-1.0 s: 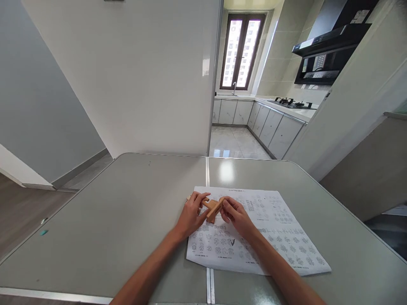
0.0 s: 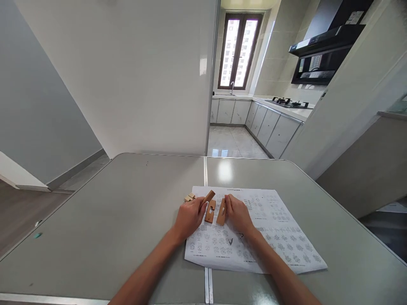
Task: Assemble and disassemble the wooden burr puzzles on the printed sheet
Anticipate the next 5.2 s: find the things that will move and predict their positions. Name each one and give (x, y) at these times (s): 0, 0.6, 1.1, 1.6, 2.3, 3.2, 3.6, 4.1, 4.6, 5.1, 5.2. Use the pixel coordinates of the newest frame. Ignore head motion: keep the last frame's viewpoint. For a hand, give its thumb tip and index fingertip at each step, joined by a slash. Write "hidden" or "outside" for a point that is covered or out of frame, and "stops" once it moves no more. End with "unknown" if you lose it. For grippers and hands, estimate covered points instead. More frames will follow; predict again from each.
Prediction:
flat wooden plank with oval slot: (222, 212) (218, 215) (218, 216) (214, 218) stops
flat notched wooden plank: (208, 198) (207, 208) (204, 207) (200, 211) stops
burr puzzle of small notched wooden sticks: (189, 198) (189, 198) (189, 198) (189, 198) (189, 198) (189, 198) (189, 203) (190, 203) (192, 205) stops
left hand: (205, 204)/(207, 203) (207, 208)/(206, 211) (205, 207)/(203, 206) (202, 204)/(201, 195) (181, 189)/(184, 188) (181, 186)/(183, 185) (183, 189)/(185, 189) (187, 192)/(188, 191) (188, 192)/(190, 190) (193, 195)/(194, 194) (193, 196)/(194, 194)
right hand: (226, 195)/(229, 207) (223, 200)/(224, 209) (223, 201)/(224, 208) (220, 203)/(220, 206) (219, 205)/(218, 207) (225, 205)/(225, 210) (225, 206)/(228, 214) (224, 207)/(225, 215) (224, 209)/(225, 217) stops

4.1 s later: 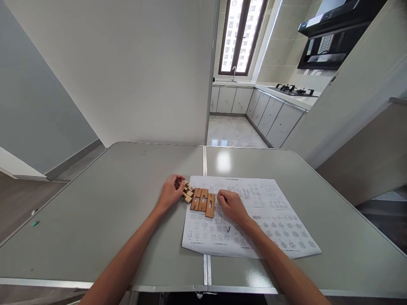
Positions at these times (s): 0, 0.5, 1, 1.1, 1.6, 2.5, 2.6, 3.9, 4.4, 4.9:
burr puzzle of small notched wooden sticks: (187, 192) (189, 194) (189, 195) (190, 195) (190, 193) (185, 190) (185, 187) (204, 200) (214, 190) (214, 193)
left hand: (184, 181)/(185, 181) (185, 182)/(187, 179) (190, 184)/(191, 183) (190, 185)/(192, 184) (189, 184)/(188, 186) (192, 197)/(188, 185) (192, 195)/(188, 182) (210, 209)/(205, 191) (181, 174)/(187, 176) (195, 182)/(197, 178)
right hand: (221, 196)/(222, 204) (222, 198)/(222, 206) (222, 199)/(221, 206) (222, 199)/(222, 207) (222, 199)/(221, 207) (221, 199)/(221, 207) (221, 199)/(221, 207) (212, 196)/(210, 196) (219, 188)/(219, 187) (228, 182)/(225, 183)

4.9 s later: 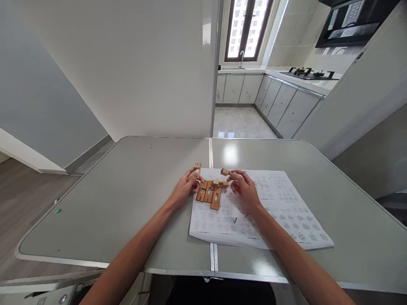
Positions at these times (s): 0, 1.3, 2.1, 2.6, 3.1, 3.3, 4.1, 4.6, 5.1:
burr puzzle of small notched wooden sticks: (219, 184) (213, 183) (211, 188) (211, 182) (218, 184) (218, 184) (216, 184) (214, 186) (211, 192)
left hand: (200, 173)/(202, 170) (208, 187)/(210, 178) (213, 196)/(209, 181) (206, 183)/(205, 189) (198, 173)/(199, 185) (197, 173)/(197, 184) (209, 184)/(207, 188) (212, 191)/(205, 193) (211, 187)/(212, 183)
right hand: (234, 173)/(231, 175) (222, 183)/(215, 180) (223, 182)/(216, 181) (222, 183)/(218, 180) (232, 175)/(228, 173) (236, 173)/(231, 176) (224, 181)/(223, 185) (225, 179)/(222, 183) (217, 188)/(214, 191)

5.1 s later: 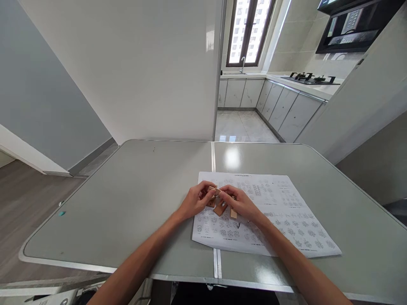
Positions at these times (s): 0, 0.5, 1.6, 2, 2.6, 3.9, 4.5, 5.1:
left hand: (215, 190)/(216, 187) (201, 176)/(204, 175) (226, 200)/(217, 180) (227, 204)/(219, 181) (226, 205)/(220, 183) (216, 189)/(218, 187) (216, 190)/(219, 188) (228, 209)/(221, 187)
right hand: (220, 192)/(217, 194) (232, 182)/(228, 179) (227, 187)/(224, 191) (226, 187)/(229, 195) (225, 186)/(234, 203) (225, 190)/(225, 193) (221, 192)/(225, 198) (223, 189)/(224, 198)

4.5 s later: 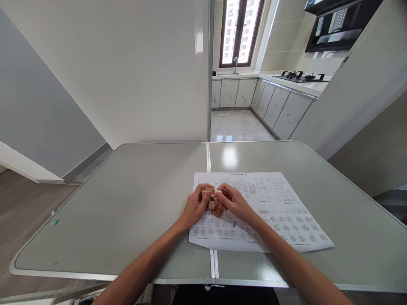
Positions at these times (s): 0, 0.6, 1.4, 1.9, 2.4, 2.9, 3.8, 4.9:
burr puzzle of small notched wooden sticks: (212, 198) (209, 198) (195, 181) (200, 184) (203, 184) (204, 186) (205, 187) (209, 192)
left hand: (210, 192)/(213, 189) (223, 210)/(216, 188) (204, 184)/(195, 175) (211, 191)/(201, 176) (215, 194)/(204, 177) (216, 197)/(206, 179) (216, 198)/(206, 179) (220, 204)/(212, 183)
right hand: (215, 193)/(219, 199) (217, 190)/(219, 199) (215, 193)/(216, 191) (212, 202)/(214, 187) (223, 183)/(226, 185) (225, 180)/(223, 189) (224, 185)/(219, 183) (218, 188)/(210, 188)

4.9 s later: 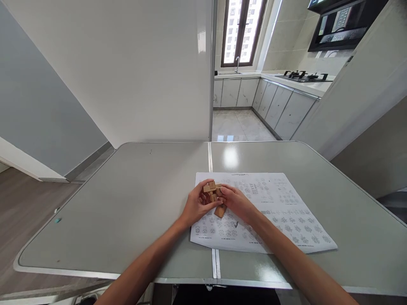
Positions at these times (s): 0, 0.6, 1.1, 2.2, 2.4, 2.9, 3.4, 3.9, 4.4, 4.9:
flat wooden plank with oval slot: (221, 210) (221, 210) (221, 210) (221, 210) (221, 210) (221, 210) (224, 205) (225, 200) (227, 187) (228, 186)
flat notched wooden plank: (202, 193) (202, 193) (202, 193) (202, 193) (202, 193) (202, 193) (201, 189) (201, 188) (204, 184) (221, 190)
burr puzzle of small notched wooden sticks: (212, 191) (214, 193) (212, 193) (268, 175) (275, 173) stops
left hand: (223, 203)/(214, 182) (223, 206)/(216, 183) (222, 206)/(215, 183) (211, 193)/(205, 179) (211, 193)/(205, 180) (211, 195)/(203, 181) (208, 191)/(201, 182) (203, 185)/(195, 192) (205, 184)/(201, 190) (215, 192)/(216, 194)
right hand: (221, 188)/(213, 187) (219, 192)/(213, 185) (219, 190)/(219, 198) unknown

